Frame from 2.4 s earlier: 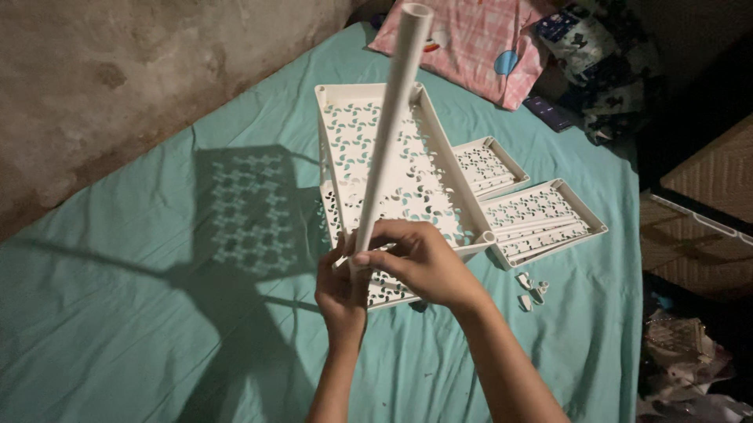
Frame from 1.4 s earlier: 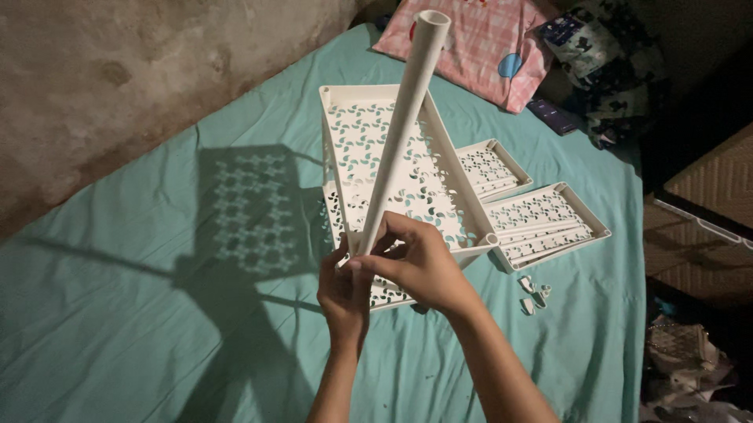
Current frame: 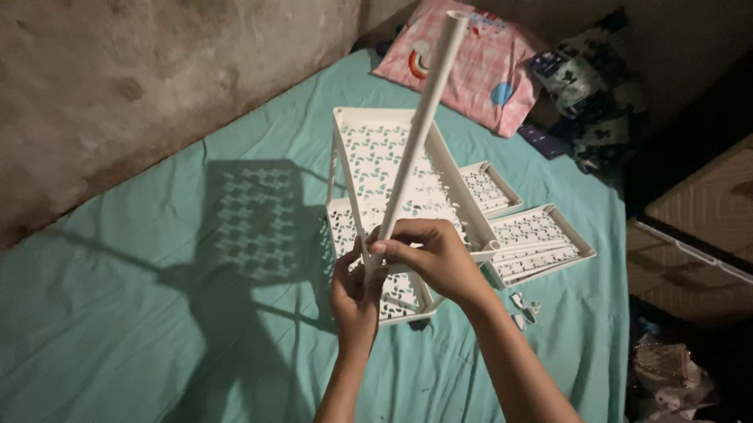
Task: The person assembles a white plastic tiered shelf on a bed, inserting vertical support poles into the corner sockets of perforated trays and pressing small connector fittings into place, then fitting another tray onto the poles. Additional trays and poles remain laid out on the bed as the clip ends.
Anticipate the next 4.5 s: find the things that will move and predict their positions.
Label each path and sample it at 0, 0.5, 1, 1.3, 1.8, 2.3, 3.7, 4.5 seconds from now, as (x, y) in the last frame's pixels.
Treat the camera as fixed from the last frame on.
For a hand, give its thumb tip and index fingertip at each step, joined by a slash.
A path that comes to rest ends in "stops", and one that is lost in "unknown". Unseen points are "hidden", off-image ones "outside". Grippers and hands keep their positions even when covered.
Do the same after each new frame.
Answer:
white plastic pole: (419, 129) (404, 60) (410, 68) (401, 76) (412, 69) (414, 80) (414, 67) (410, 65)
left hand: (379, 268)/(361, 242) (382, 233)/(370, 216) (384, 238)/(368, 222) (379, 241)/(364, 223) (384, 244)/(363, 225) (382, 247)/(362, 227) (381, 240)/(367, 224) (378, 247)/(363, 229)
right hand: (378, 247)/(373, 246) (379, 186)/(374, 191) (397, 190)/(394, 187) (375, 219)/(385, 210) (379, 214)/(390, 218) (381, 215)/(382, 220) (377, 217)/(388, 218) (374, 206)/(388, 203)

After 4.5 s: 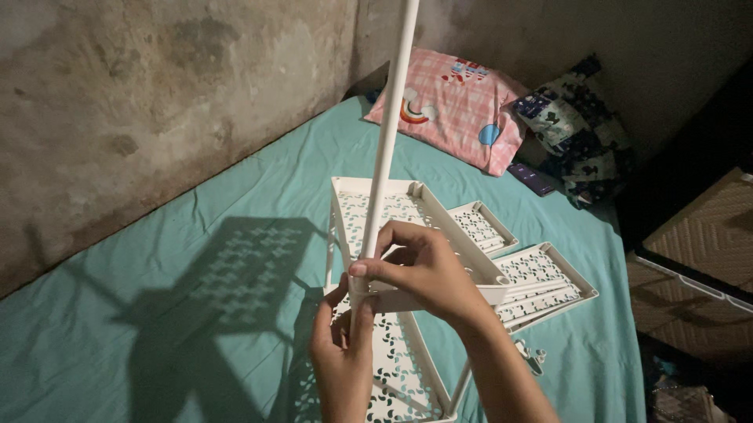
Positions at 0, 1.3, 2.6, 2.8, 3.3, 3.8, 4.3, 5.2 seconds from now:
white plastic pole: (389, 129) (344, 203) (355, 216) (359, 246) (365, 278) (429, 232) (466, 234) (439, 282)
white two-tier plastic shelf: (398, 253) (384, 277) (361, 285) (347, 307) (340, 320) (306, 338) stops
left hand: (367, 305)/(352, 285) (322, 351)/(309, 330) (284, 370)/(272, 354) (278, 372)/(268, 353) (279, 380)/(273, 363) (360, 308)/(329, 299) (421, 277)/(401, 261) (395, 299)/(388, 294)
right hand: (359, 268)/(373, 263) (320, 341)/(326, 334) (303, 339)/(298, 326) (333, 287)/(319, 281) (408, 228)/(408, 209) (476, 187)/(473, 174) (499, 212)/(500, 202) (469, 271)/(476, 264)

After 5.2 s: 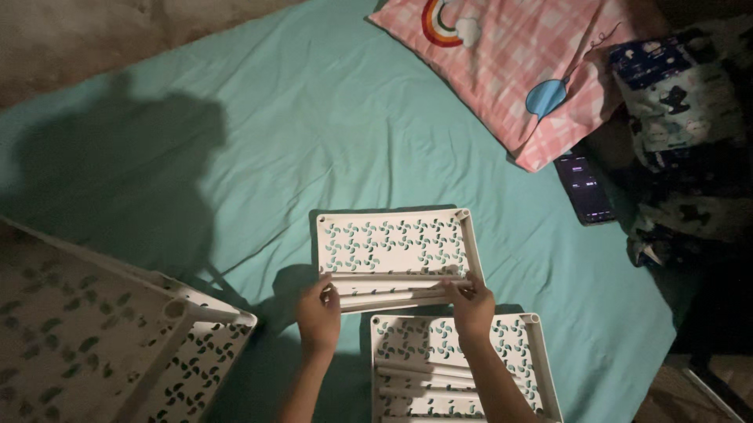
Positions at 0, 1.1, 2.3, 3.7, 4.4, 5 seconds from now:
white plastic pole: (398, 286) (393, 284) (385, 305) stops
white two-tier plastic shelf: (77, 347) (77, 347) (77, 347) (77, 347) (92, 392) (141, 362)
left hand: (332, 288)/(328, 277) (348, 304)/(336, 281) (271, 378)/(260, 334) outside outside (145, 245)/(177, 196)
right hand: (447, 283)/(466, 273) (443, 284)/(459, 270) (322, 313)/(329, 281) (233, 317)/(256, 256) (222, 315)/(245, 256) (277, 263)/(292, 231)

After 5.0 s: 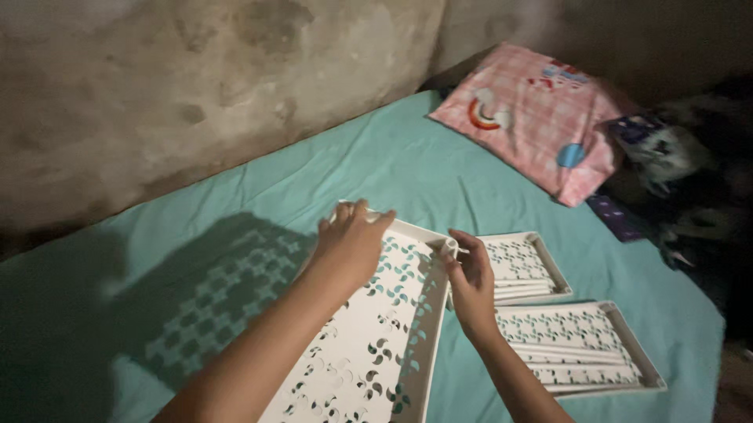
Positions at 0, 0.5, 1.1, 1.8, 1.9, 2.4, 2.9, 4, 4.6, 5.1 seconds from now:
white two-tier plastic shelf: (353, 335) (357, 342) (356, 341) (355, 347) (359, 340) (353, 325) (351, 311) (375, 302) (377, 288) (369, 302)
left hand: (370, 243)/(389, 212) (339, 249)/(349, 210) (331, 247)/(337, 223) (336, 244)/(350, 222) (333, 246)/(348, 222) (330, 221)/(332, 205) (321, 216)/(324, 200) (321, 238)/(311, 225) (305, 218)/(268, 185) (292, 202)/(288, 178)
right hand: (447, 254)/(451, 234) (469, 260)/(466, 237) (475, 257)/(476, 235) (457, 360)/(462, 323) (450, 385)/(456, 342) (440, 412)/(452, 358) (418, 418)/(445, 351) (506, 348)/(480, 298) (440, 408)/(492, 376) outside/(432, 384)

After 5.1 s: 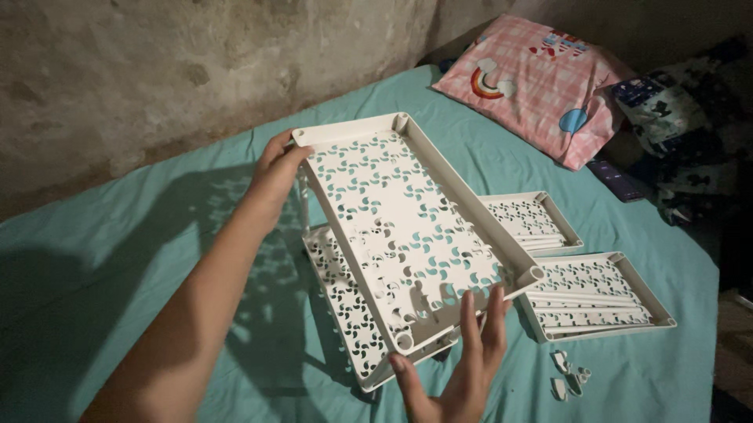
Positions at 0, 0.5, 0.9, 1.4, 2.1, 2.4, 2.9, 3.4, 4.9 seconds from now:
left hand: (312, 144)/(305, 124) (292, 158)/(276, 141) (292, 174)/(270, 152) (290, 183)/(262, 170) (280, 209)/(245, 194) (282, 204)/(248, 182) (284, 203)/(257, 175) (286, 208)/(258, 179) (289, 230)/(246, 201)
right hand: (390, 353)/(472, 298) (424, 352)/(491, 288) (464, 344)/(514, 277) (499, 338)/(529, 264) (519, 337)/(536, 261) (512, 333)/(539, 280) (497, 340)/(514, 313) (504, 331)/(512, 307) (527, 297)/(514, 280)

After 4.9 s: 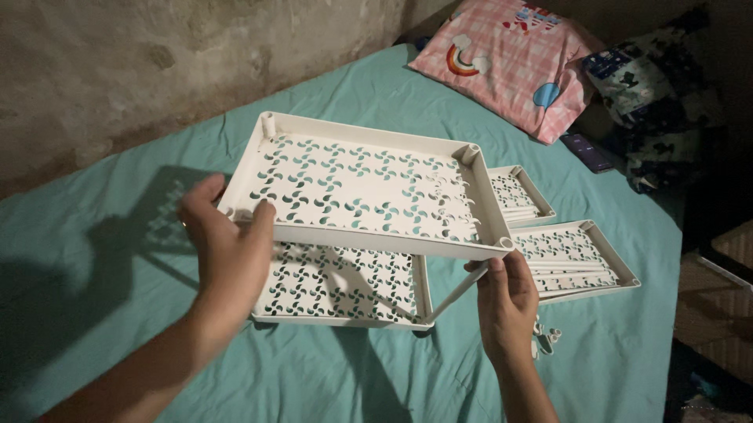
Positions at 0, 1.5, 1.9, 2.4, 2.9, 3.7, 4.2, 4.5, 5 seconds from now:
white two-tier plastic shelf: (360, 209) (363, 208) (368, 209) (367, 212) (366, 216) (356, 224) (329, 230) (349, 230) (363, 226)
left hand: (265, 205)/(219, 178) (253, 158)/(261, 148) (254, 160)/(251, 154) (255, 162)/(249, 142) (248, 172)/(248, 157) (242, 165)/(267, 162) (216, 174)/(239, 167) (218, 173)/(234, 162) (237, 172)/(256, 170)
right hand: (500, 261)/(488, 246) (514, 244)/(501, 224) (516, 243)/(511, 229) (507, 252)/(515, 253) (510, 245)/(517, 245) (510, 281)/(511, 280) (516, 277)/(505, 284) (529, 270)/(515, 281) (540, 248)/(516, 247)

